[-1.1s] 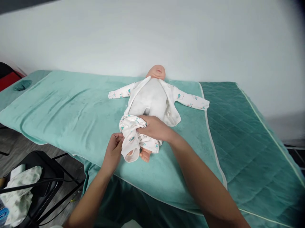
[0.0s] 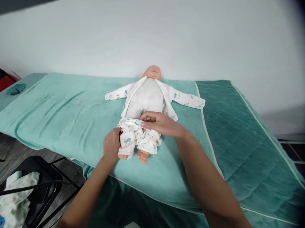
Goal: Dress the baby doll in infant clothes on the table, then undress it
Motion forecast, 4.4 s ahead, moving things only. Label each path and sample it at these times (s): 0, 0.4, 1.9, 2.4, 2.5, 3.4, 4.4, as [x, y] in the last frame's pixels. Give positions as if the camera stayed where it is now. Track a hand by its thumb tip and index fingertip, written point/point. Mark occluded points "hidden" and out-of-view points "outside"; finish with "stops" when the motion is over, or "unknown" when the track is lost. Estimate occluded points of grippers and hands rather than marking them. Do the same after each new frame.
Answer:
white printed baby pants: [138, 136] [137, 137] [137, 137] [136, 139] [136, 139] [141, 130] [142, 128]
white long-sleeved baby shirt: [150, 99] [150, 99] [144, 97] [144, 93] stops
left hand: [124, 138]/[122, 131] [118, 107]/[117, 106] [120, 100]/[120, 98] [128, 126]/[131, 123] [128, 126]/[130, 124] [131, 103]/[127, 105] [131, 104]/[130, 103]
right hand: [140, 124]/[140, 125] [150, 111]/[152, 112] [173, 107]/[173, 107] [148, 127]/[151, 129] [147, 130]/[149, 129] [160, 108]/[164, 117] [161, 109]/[164, 107]

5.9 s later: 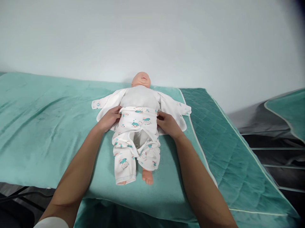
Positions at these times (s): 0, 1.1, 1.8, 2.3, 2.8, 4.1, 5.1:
white printed baby pants: [137, 141] [137, 139] [138, 139] [137, 141] [137, 142] [139, 134] [139, 135]
left hand: [123, 119]/[128, 112] [129, 113]/[130, 108] [126, 113]/[128, 109] [125, 110]/[125, 108] [129, 113]/[126, 112] [126, 101]/[123, 104] [125, 116]/[126, 109]
right hand: [154, 120]/[155, 121] [152, 114]/[154, 112] [155, 114]/[154, 111] [155, 114]/[157, 110] [152, 117]/[155, 111] [158, 103]/[159, 103] [155, 116]/[156, 110]

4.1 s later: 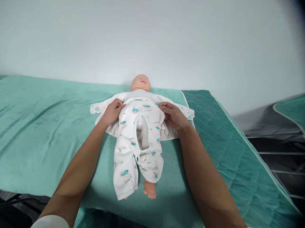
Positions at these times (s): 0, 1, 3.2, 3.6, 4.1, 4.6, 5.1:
left hand: [126, 105]/[122, 108] [125, 121]/[126, 113] unknown
right hand: [159, 108]/[160, 108] [156, 120]/[157, 115] [152, 110]/[151, 111] [155, 108]/[155, 108] [153, 109]/[153, 107] [156, 101]/[154, 100] [143, 99]/[150, 103]

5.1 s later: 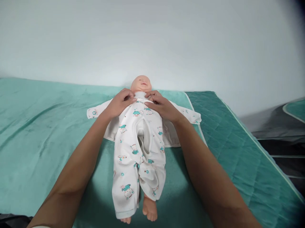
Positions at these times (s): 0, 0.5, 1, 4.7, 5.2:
white printed baby pants: [140, 149] [140, 142] [138, 137] hidden hidden
left hand: [136, 100]/[132, 101] [133, 94]/[132, 94] [125, 105]/[129, 102] unknown
right hand: [145, 103]/[152, 107] [146, 94]/[151, 97] [156, 106]/[151, 102] unknown

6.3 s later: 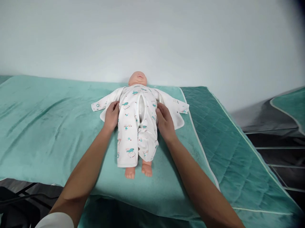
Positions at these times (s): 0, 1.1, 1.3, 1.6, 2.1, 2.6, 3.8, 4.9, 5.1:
white printed baby pants: [138, 125] [137, 129] [137, 131] [138, 130] [140, 128] [142, 130] [138, 134] [138, 131] [138, 132]
left hand: [120, 104]/[122, 103] [124, 170]/[125, 170] [117, 175]/[119, 175] [121, 172]/[126, 169] [147, 164]/[147, 159] [151, 168]/[151, 171] [129, 178]/[128, 175] [119, 111]/[120, 114] [128, 89]/[129, 90]
right hand: [157, 110]/[157, 103] [134, 165]/[130, 163] [134, 179]/[130, 181] [155, 168]/[151, 163] [156, 167]/[156, 171] [162, 172]/[157, 171] [154, 183]/[152, 178] [155, 111]/[153, 106] [147, 91]/[146, 89]

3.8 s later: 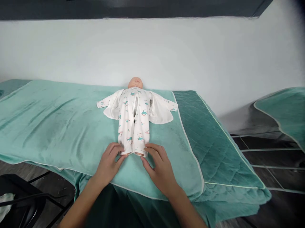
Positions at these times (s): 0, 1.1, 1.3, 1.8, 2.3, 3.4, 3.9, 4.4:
left hand: [126, 154]/[125, 152] [120, 105]/[121, 108] [127, 90]/[128, 90] [131, 88]/[129, 91] [129, 88]/[128, 90] [127, 91]/[130, 91] [120, 102]/[124, 100] [126, 104]/[128, 101]
right hand: [144, 156]/[143, 151] [146, 104]/[145, 101] [142, 91]/[142, 90] [140, 89]/[142, 93] [140, 87]/[142, 91] [144, 90]/[142, 92] [149, 101]/[147, 98] [144, 104]/[142, 102]

